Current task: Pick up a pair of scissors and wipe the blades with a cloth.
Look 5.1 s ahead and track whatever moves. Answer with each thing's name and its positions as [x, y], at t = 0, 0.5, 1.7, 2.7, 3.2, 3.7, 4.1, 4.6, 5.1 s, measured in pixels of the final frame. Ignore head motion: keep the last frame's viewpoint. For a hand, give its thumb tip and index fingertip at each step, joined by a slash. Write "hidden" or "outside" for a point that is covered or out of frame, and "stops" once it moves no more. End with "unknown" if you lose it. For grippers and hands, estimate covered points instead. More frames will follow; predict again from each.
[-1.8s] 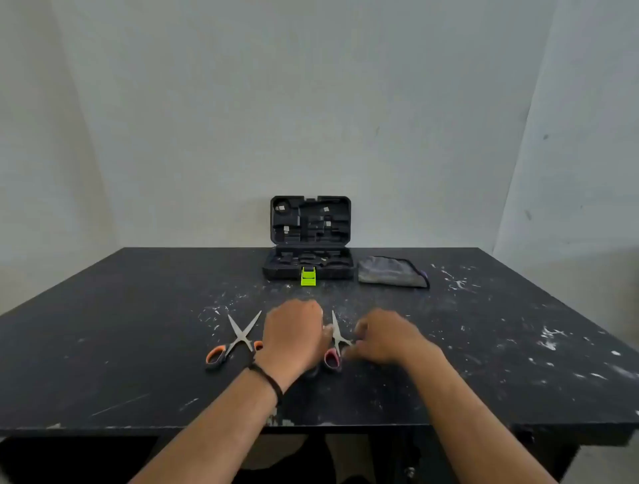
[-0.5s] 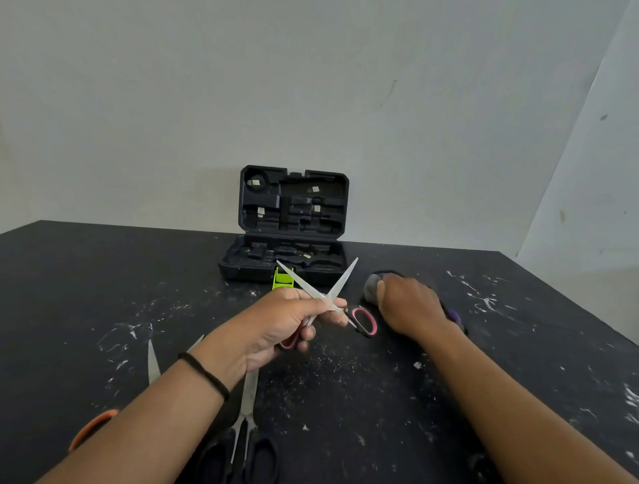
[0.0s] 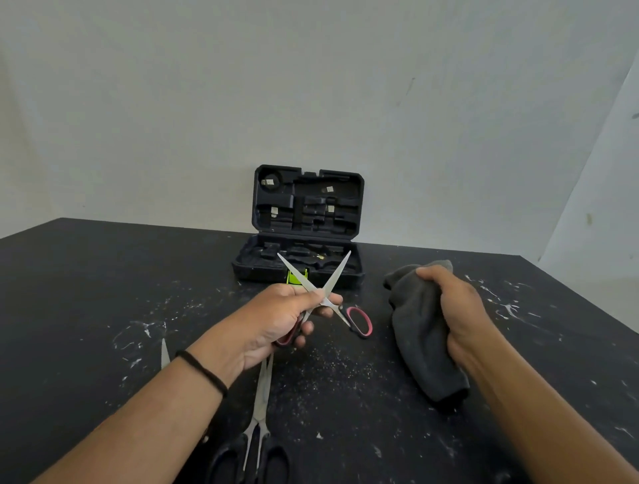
pink and black handled scissors: [323, 296] [322, 299] [332, 303] [325, 292] [331, 298] [323, 284] [311, 284] stops
grey cloth: [421, 327] [393, 327] [377, 310] [387, 305] [401, 311] [356, 307] [358, 299] [358, 294] [358, 291]
left hand: [322, 291]/[341, 302] [324, 297]/[336, 306] [326, 299]/[330, 322] [322, 286]/[342, 293] [327, 291]/[348, 298] [323, 286]/[338, 304] [306, 271]/[322, 287] [304, 278]/[323, 289] [300, 277]/[320, 294]
right hand: [415, 272]/[406, 281] [368, 291]/[368, 281] [377, 284]/[362, 263] [384, 273]/[370, 250] [406, 273]/[394, 264] [353, 299]/[327, 290] [354, 303]/[338, 284] [361, 296]/[343, 278] [369, 287]/[348, 282]

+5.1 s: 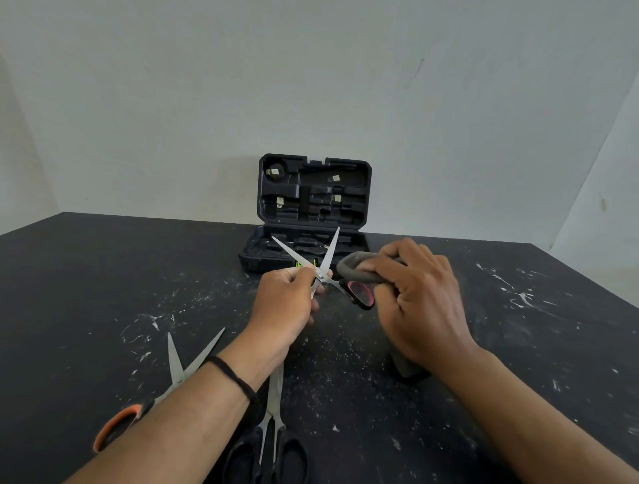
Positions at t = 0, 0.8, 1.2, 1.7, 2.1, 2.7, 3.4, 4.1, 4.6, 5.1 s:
pink and black handled scissors: [321, 275] [307, 269] [307, 268] [299, 270] [289, 254] [320, 269] [322, 274] [328, 268] [330, 271] [339, 266]
grey cloth: [371, 279] [372, 343] [364, 320] [359, 318] [372, 315] [376, 330] [362, 331] [358, 321] [354, 318] [365, 310]
left hand: [310, 267]/[330, 284] [294, 269]/[308, 285] [294, 269]/[307, 287] [287, 274]/[300, 285] [275, 260]/[290, 275] [309, 265]/[326, 284] [312, 268]/[319, 298] [315, 268]/[326, 289] [304, 291]/[337, 282] [313, 291]/[347, 282]
right hand: [382, 276]/[360, 271] [367, 296]/[347, 311] [358, 302]/[334, 290] [346, 308]/[334, 301] [360, 290]/[345, 272] [370, 282]/[356, 262] [353, 302]/[330, 284] [354, 299]/[334, 273] [347, 306]/[321, 284] [340, 305]/[356, 268]

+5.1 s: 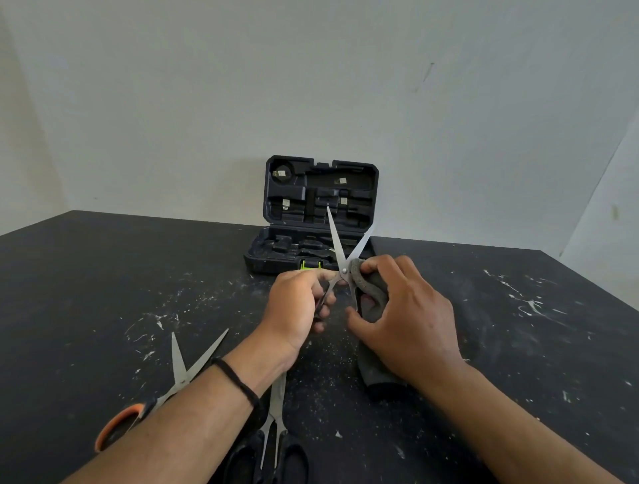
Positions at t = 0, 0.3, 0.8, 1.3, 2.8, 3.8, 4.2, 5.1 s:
pink and black handled scissors: [344, 269] [366, 265] [368, 257] [356, 257] [348, 254] [332, 270] [337, 268] [337, 277]
grey cloth: [370, 314] [394, 308] [385, 334] [380, 335] [381, 345] [377, 331] stops
left hand: [318, 293]/[352, 285] [341, 279]/[359, 293] [339, 275]/[361, 295] [332, 272]/[348, 292] [323, 263]/[344, 270] [328, 276]/[346, 281] [335, 264]/[346, 277] [329, 272]/[353, 283]
right hand: [345, 309]/[362, 272] [374, 297]/[383, 259] [371, 282]/[366, 261] [365, 278]/[357, 258] [352, 311]/[355, 295] [381, 272]/[382, 254] [375, 280]/[375, 265] [380, 275]/[378, 254]

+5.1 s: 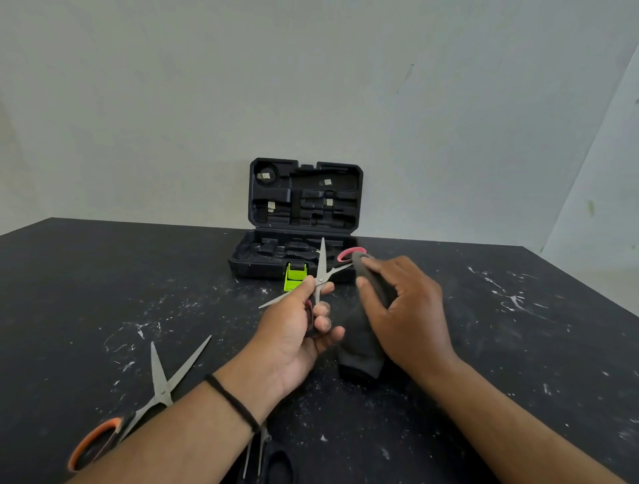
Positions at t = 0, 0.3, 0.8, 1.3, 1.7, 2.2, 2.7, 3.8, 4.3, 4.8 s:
pink and black handled scissors: [321, 279] [321, 277] [327, 273] [333, 276] [332, 276] [328, 267] [336, 275] [331, 273] [320, 273] [332, 273]
grey cloth: [361, 329] [353, 332] [356, 331] [353, 329] [356, 335] [360, 335] [360, 334] [353, 319] [346, 312] [379, 306]
left hand: [313, 275]/[337, 284] [313, 267]/[335, 287] [313, 263]/[336, 311] [313, 266]/[332, 323] [313, 265]/[327, 320] [319, 262]/[328, 301] [330, 274]/[320, 290] [327, 274]/[309, 304] [320, 274]/[309, 301] [328, 266]/[337, 292]
right hand: [364, 276]/[361, 255] [349, 287]/[339, 262] [356, 279]/[347, 259] [355, 277]/[345, 255] [352, 280]/[339, 263] [352, 280]/[338, 260] [355, 274]/[342, 252] [343, 282]/[335, 256] [332, 284]/[326, 257] [386, 253]/[375, 243]

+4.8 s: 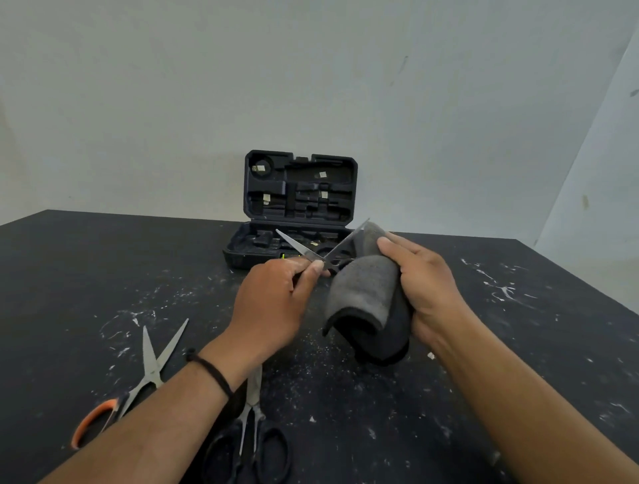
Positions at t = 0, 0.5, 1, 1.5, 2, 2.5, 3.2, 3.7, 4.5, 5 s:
pink and black handled scissors: [323, 261] [323, 267] [315, 258] [303, 252] [318, 259] [318, 265] [313, 271] [310, 262] [313, 257] [315, 260]
grey cloth: [369, 294] [362, 342] [353, 338] [340, 335] [325, 332] [321, 331] [318, 339] [330, 321] [323, 320] [315, 331]
left hand: [319, 255]/[329, 281] [317, 260]/[321, 291] [309, 250]/[308, 287] [297, 244]/[303, 278] [287, 239]/[323, 291] [276, 236]/[327, 282] [269, 245]/[309, 272] [275, 244]/[318, 274] [267, 229]/[324, 277] [273, 231]/[316, 259]
right hand: [377, 242]/[367, 233] [346, 282]/[324, 271] [344, 279]/[318, 268] [339, 280]/[315, 267] [327, 282]/[309, 260] [330, 285]/[310, 267] [322, 296]/[300, 287] [347, 276]/[333, 258] [334, 278]/[318, 255] [325, 291]/[303, 284]

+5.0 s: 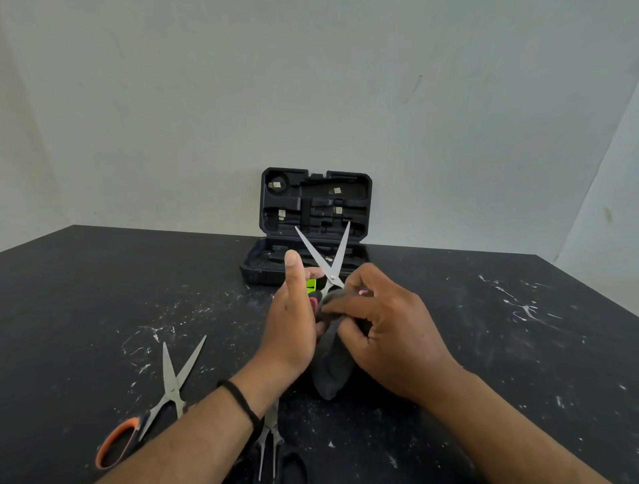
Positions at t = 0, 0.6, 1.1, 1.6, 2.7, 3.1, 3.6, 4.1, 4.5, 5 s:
pink and black handled scissors: [332, 279] [318, 268] [355, 282] [403, 274] [381, 279] [393, 272] [407, 270] [407, 279] [400, 281] [394, 281]
grey cloth: [333, 351] [332, 355] [347, 359] [370, 365] [354, 306] [323, 297] [324, 293] [347, 317] [349, 317] [354, 327]
left hand: [292, 251]/[333, 277] [269, 245]/[317, 264] [314, 252]/[350, 271] [380, 336]/[346, 346] [363, 300]/[362, 271] [330, 286]/[329, 266] [330, 291]/[331, 265] [352, 313]/[360, 294] [355, 313]/[360, 292] [363, 320]/[365, 307]
right hand: [343, 311]/[320, 303] [333, 303]/[320, 267] [348, 276]/[339, 296] [396, 266]/[384, 275] [374, 273]/[360, 287] [390, 266]/[376, 271] [400, 265]/[387, 271] [401, 273]/[389, 278] [394, 274]/[381, 280] [390, 274]/[377, 280]

